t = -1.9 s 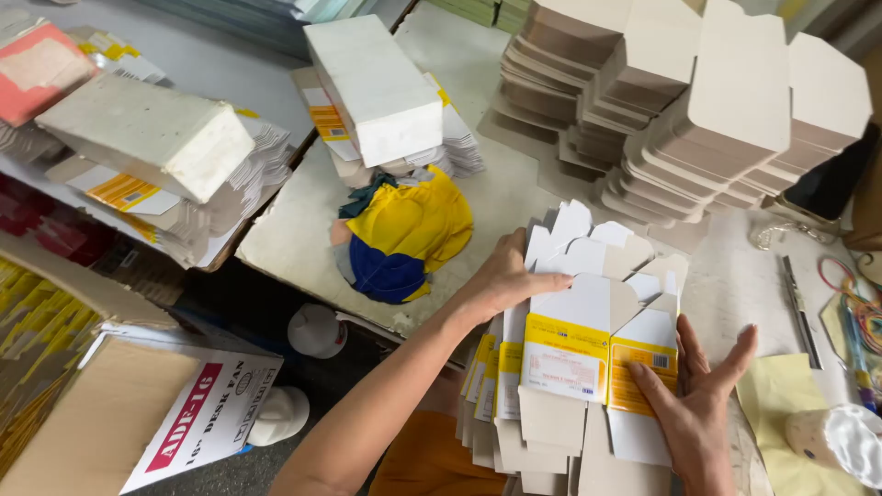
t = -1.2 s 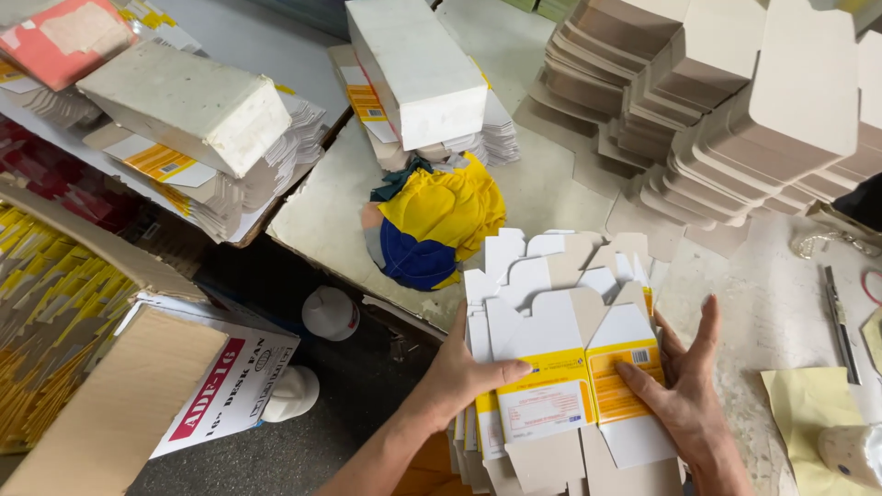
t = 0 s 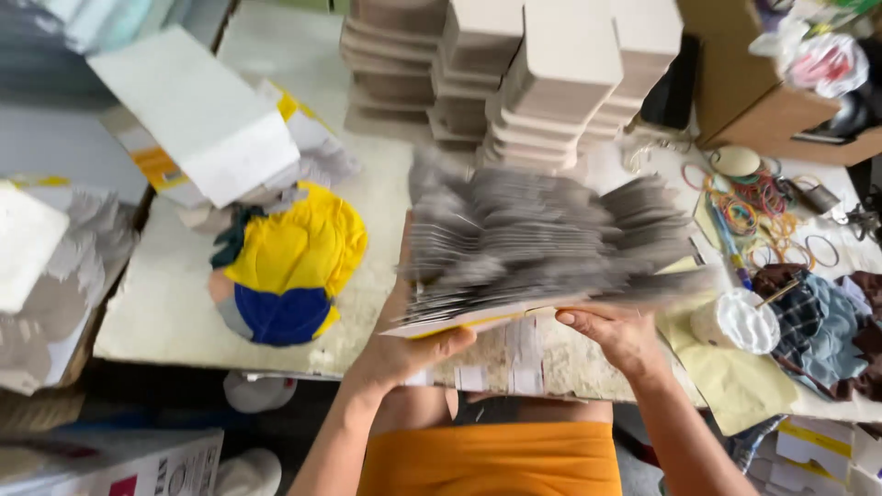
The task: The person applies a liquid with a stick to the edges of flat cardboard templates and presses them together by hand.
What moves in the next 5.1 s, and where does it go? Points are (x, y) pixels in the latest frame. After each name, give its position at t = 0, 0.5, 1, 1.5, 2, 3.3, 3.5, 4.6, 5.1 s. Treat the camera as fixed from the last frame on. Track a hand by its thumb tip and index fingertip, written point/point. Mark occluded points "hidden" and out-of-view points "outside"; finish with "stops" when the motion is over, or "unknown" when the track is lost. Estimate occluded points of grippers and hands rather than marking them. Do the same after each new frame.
stack of yellow-and-white folded cartons: (544, 255) (547, 253) (553, 223) (525, 260) (491, 246) (460, 286) (458, 288) (451, 286) (450, 283)
left hand: (472, 342)/(437, 262) (554, 303)/(533, 139) (518, 237)/(501, 162) (488, 314)/(463, 224) (466, 294)/(450, 257) (430, 288)/(390, 268) (431, 294)/(394, 271) (444, 296)/(414, 231) (426, 257)/(412, 221)
right hand: (564, 322)/(569, 301) (559, 279)/(602, 89) (647, 273)/(880, 232) (576, 308)/(610, 234) (546, 301)/(551, 271) (503, 291)/(563, 225) (502, 293)/(568, 224) (480, 297)/(510, 216) (483, 297)/(496, 228)

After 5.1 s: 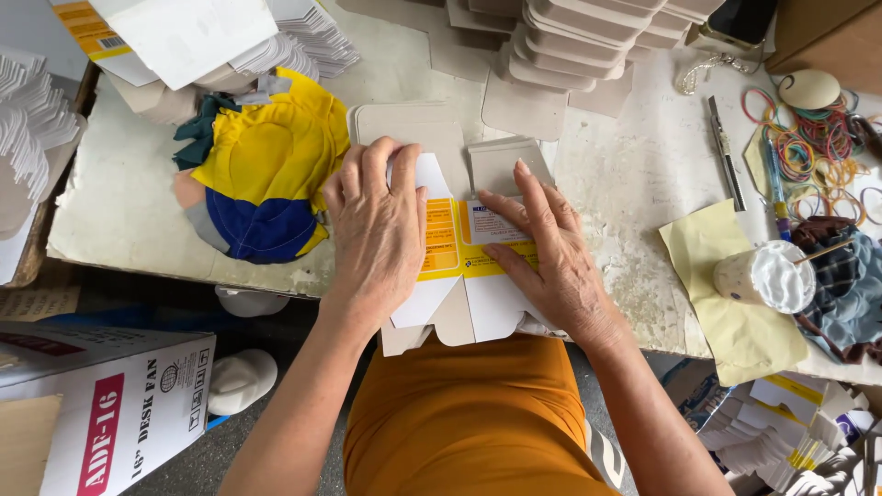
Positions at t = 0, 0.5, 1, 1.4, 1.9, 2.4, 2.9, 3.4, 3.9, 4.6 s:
stack of yellow-and-white folded cartons: (455, 231) (453, 229) (457, 232) (458, 242) (476, 243) (442, 250) (462, 240) (470, 248) (476, 237) (564, 186)
single yellow-and-white folded carton: (458, 234) (456, 232) (460, 234) (461, 242) (491, 229) (563, 187) (702, 124) (484, 250) (484, 234) hidden
left hand: (428, 195)/(414, 147) (431, 195)/(417, 143) (464, 250)/(432, 176) (397, 220)/(311, 167) (394, 234)/(363, 168) (389, 237)/(395, 190) (391, 240)/(398, 195) (375, 251)/(332, 184) (437, 226)/(415, 178) (498, 367)/(361, 176)
right hand: (491, 251)/(522, 168) (487, 250)/(519, 167) (485, 250)/(529, 161) (491, 254)/(589, 163) (559, 228)/(671, 142) (641, 194)/(764, 121) (816, 172)/(863, 140) (540, 232)/(626, 161) (534, 241)/(629, 153) (611, 251)/(616, 244)

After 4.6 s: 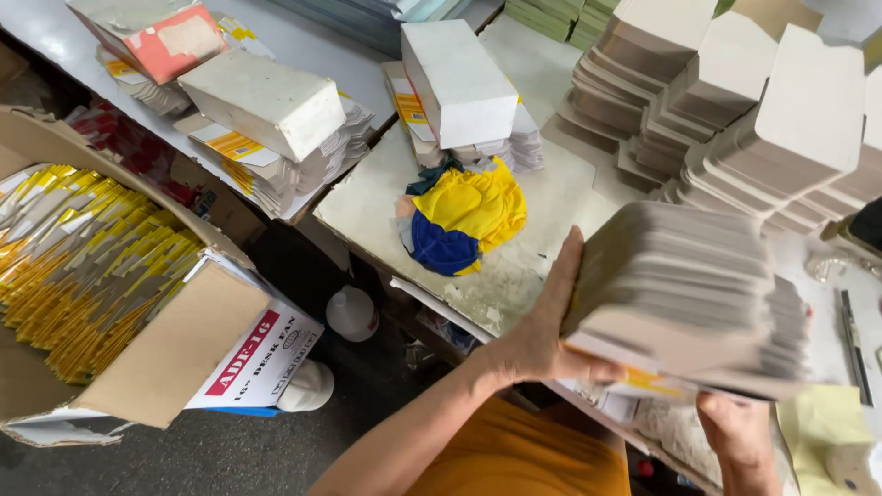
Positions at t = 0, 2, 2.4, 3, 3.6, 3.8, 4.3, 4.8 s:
stack of yellow-and-white folded cartons: (682, 303) hidden (127, 244) (152, 137) (272, 182) (278, 179) (287, 186) (221, 193)
worn off-white block weight: (265, 101) (292, 131) (470, 186) (621, 318) stops
stack of yellow-and-white folded cartons: (283, 152) (283, 152) (283, 152) (283, 152) (329, 137) (330, 122) (334, 118) (328, 101)
right hand: (707, 393)/(713, 393) (280, 141)/(283, 62) (461, 192)/(521, 97) (480, 211)/(527, 122) (332, 143)/(365, 106) (328, 130)/(363, 114) (333, 136)/(365, 97) (346, 117)/(295, 20)

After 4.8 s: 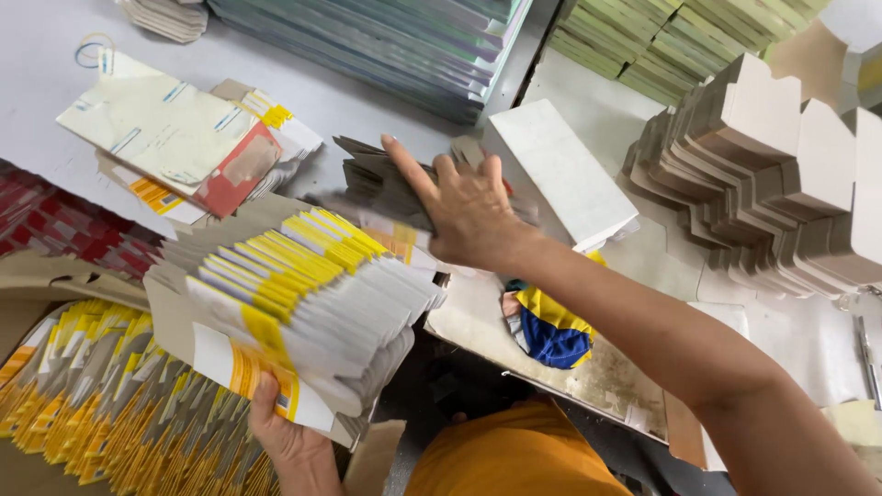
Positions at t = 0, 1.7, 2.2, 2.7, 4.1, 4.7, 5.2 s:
stack of yellow-and-white folded cartons: (283, 310) hidden hidden (832, 491) (457, 238) (438, 252) (438, 258)
worn off-white block weight: (710, 379) (710, 379) (710, 379) (710, 379) hidden (468, 214) (472, 226)
stack of yellow-and-white folded cartons: (407, 200) outside outside outside outside hidden hidden
right hand: (446, 231)/(389, 137) outside outside outside unknown

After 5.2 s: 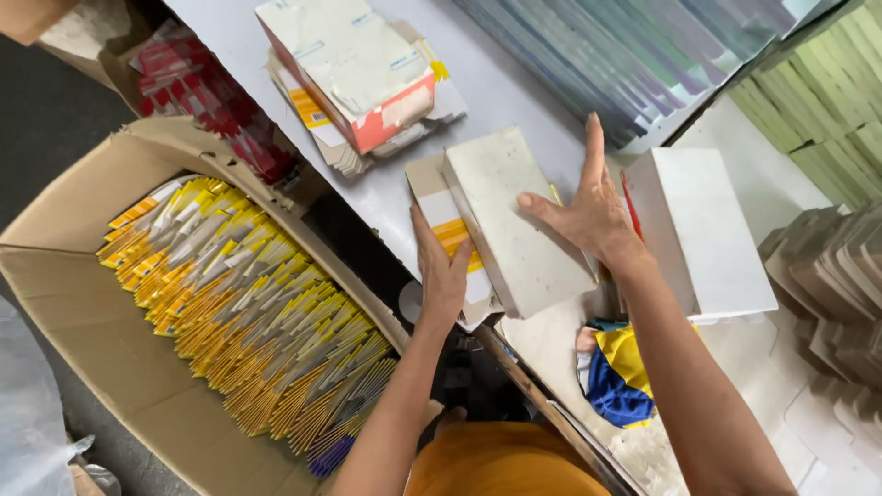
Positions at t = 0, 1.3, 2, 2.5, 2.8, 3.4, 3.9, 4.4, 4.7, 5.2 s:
stack of yellow-and-white folded cartons: (469, 237) (458, 221) (447, 217) stops
red-and-white wrapped block weight: (347, 66) (347, 66) (351, 51) (365, 48) (360, 53) (491, 32) hidden hidden hidden hidden
small stack of yellow-and-white folded cartons: (361, 107) (361, 107) (362, 98) (364, 92) (355, 99) (492, 68) hidden hidden hidden hidden
yellow and blue cloth: (617, 375) (617, 375) (617, 375) (617, 375) (617, 375) (617, 375) (617, 375) (612, 332) (615, 336) (635, 346)
left hand: (470, 236)/(416, 203) (445, 224)/(403, 197) (284, 91)/(306, 89) (336, 102)/(300, 89) (336, 113)/(304, 86) unknown
right hand: (512, 213)/(585, 120) (505, 199)/(556, 120) (412, 37)/(453, 19) (412, 41)/(460, 23) (414, 37)/outside (516, 189)/(524, 92) outside/(801, 465) outside outside outside

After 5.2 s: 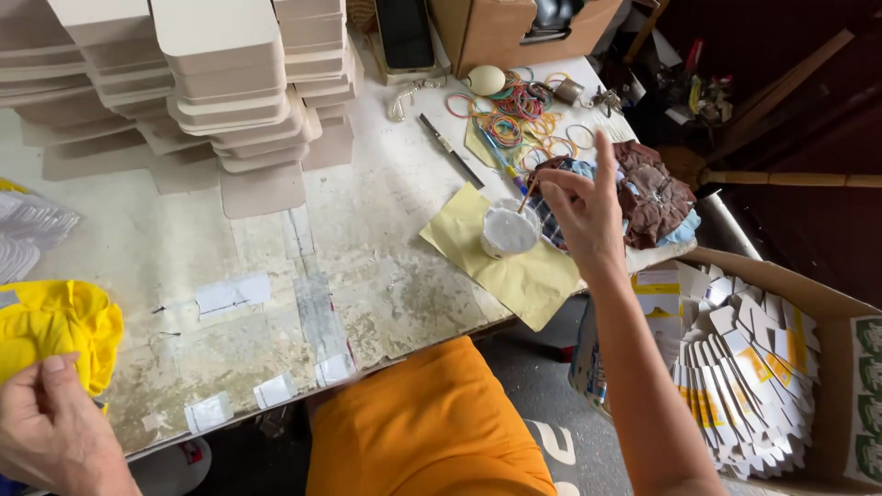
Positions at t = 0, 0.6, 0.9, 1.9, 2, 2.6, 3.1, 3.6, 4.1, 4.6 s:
yellow and blue cloth: (52, 342) (71, 371) stops
thin wooden glue stick: (528, 194) (526, 195) (522, 204) hidden hidden hidden hidden (548, 196) stops
unfolded flat cardboard template: hidden hidden hidden hidden hidden (195, 36) (149, 185) (334, 308) (339, 327) (346, 319)
left hand: (62, 375)/(63, 372) (519, 259)/(461, 164) (518, 255)/(459, 169) (517, 264)/(463, 183) (516, 266)/(462, 182) (149, 366)/(110, 336) (130, 403)/(110, 328) (277, 332)/(238, 305) (302, 369)/(259, 314) (316, 365)/(277, 310)
right hand: (553, 187)/(606, 131) (536, 191)/(554, 131) (538, 198)/(540, 147) (538, 190)/(548, 145) (542, 187)/(554, 129) (252, 91)/outside (309, 250)/(269, 216) (378, 346)/(375, 274) (428, 322)/(435, 255) (504, 251)/(584, 191)

